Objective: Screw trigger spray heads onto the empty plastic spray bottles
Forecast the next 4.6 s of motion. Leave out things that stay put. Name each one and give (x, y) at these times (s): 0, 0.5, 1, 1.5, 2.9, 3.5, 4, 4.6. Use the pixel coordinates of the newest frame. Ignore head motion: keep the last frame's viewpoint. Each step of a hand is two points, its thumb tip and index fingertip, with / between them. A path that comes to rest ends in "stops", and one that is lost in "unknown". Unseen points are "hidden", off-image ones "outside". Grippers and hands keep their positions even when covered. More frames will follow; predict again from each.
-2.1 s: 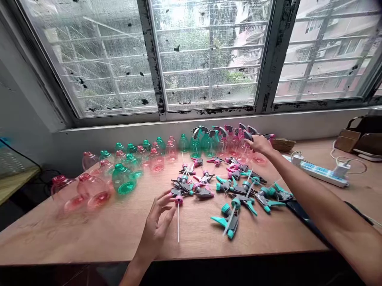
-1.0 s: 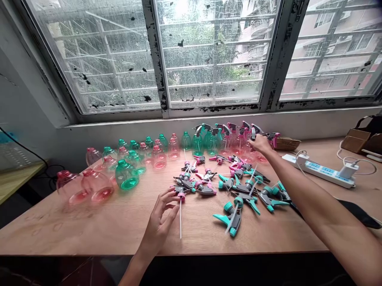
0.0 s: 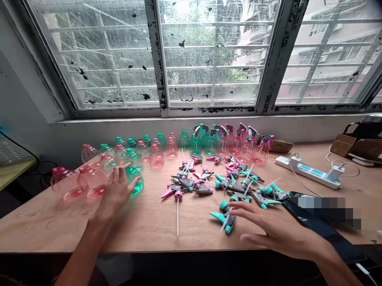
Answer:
green plastic bottle: (133, 181) (152, 189) (144, 176) stops
pink plastic bottle: (156, 157) (156, 157) (156, 157) (162, 150) (198, 218) (200, 210) (204, 206) (204, 216)
pink and grey trigger spray head: (202, 190) (202, 190) (202, 190) (202, 190) hidden (235, 219) (239, 217) (238, 219)
teal and grey trigger spray head: (227, 219) (227, 220) (224, 216) (222, 206) stops
left hand: (140, 175)/(132, 164) (157, 189)/(147, 170) (163, 154)/(156, 143) (170, 147)/(166, 139) (202, 234)/(198, 210) (192, 217)/(181, 189) (193, 225)/(181, 190) (195, 233)/(184, 193)
right hand: (245, 240)/(229, 217) (234, 243)/(220, 221) (227, 231)/(217, 215) (236, 215)/(228, 202) unknown

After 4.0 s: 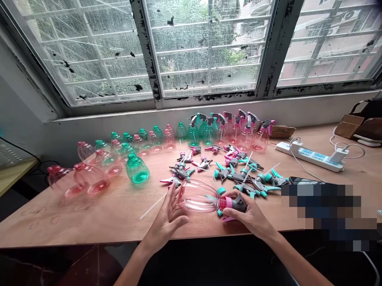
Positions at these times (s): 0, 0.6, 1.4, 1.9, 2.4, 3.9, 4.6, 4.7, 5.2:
pink plastic bottle: (198, 197) (198, 207) stops
left hand: (189, 215)/(176, 182) (191, 222)/(180, 185) (190, 222)/(180, 186) (189, 220)/(181, 186) (190, 225)/(182, 188) (192, 225)/(182, 186) (193, 229)/(183, 187) (192, 226)/(183, 187) (191, 224)/(183, 187)

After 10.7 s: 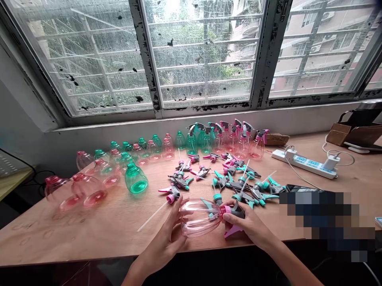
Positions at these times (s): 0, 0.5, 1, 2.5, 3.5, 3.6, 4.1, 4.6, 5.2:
left hand: (188, 234)/(181, 198) (187, 234)/(181, 198) (189, 238)/(181, 198) (192, 242)/(182, 198) (191, 241)/(181, 197) (190, 238)/(182, 198) (191, 237)/(182, 197) stops

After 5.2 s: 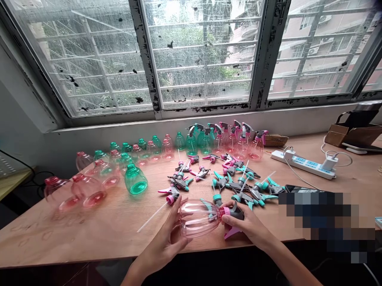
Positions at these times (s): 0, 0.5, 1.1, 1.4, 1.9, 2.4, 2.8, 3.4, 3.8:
pink plastic bottle: (199, 218) (199, 219) (200, 221) (200, 219) (200, 219) (201, 219) (200, 220) (199, 226) (202, 226)
pink and grey trigger spray head: (233, 216) (234, 216) (234, 216) (234, 216) (234, 215) (234, 215) (234, 217) (237, 222) (241, 226)
left hand: (189, 236)/(181, 198) (191, 240)/(180, 197) (190, 240)/(182, 199) (190, 239)/(181, 198) (191, 241)/(181, 198) (190, 241)/(183, 199) (190, 242)/(182, 199) (188, 247)/(180, 203) (187, 245)/(181, 207)
right hand: (222, 217)/(222, 213) (222, 218)/(222, 213) (222, 217)/(222, 213) (222, 218)/(222, 213) (222, 217)/(222, 212) (222, 216)/(223, 212) (221, 217)/(222, 212) (223, 226)/(223, 221) (227, 223)/(227, 230)

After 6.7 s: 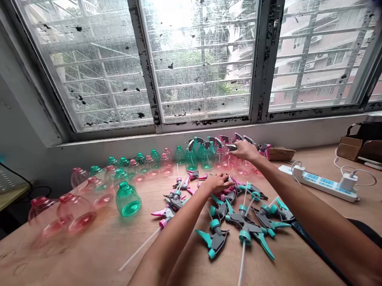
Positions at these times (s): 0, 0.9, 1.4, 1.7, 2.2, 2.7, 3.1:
green plastic bottle: (128, 199) (127, 203) (129, 232) (132, 259) (182, 244) (185, 247) (193, 263)
teal and grey trigger spray head: (215, 241) (215, 241) (212, 244) (207, 235) (282, 240) (304, 267) (240, 264)
left hand: (229, 187)/(229, 181) (138, 193)/(135, 187) unknown
right hand: (229, 152)/(234, 151) (228, 153)/(235, 143) (229, 250)/(205, 236) (217, 239)/(197, 228) (274, 231)/(269, 212) (290, 252)/(287, 238) (236, 244)/(235, 222)

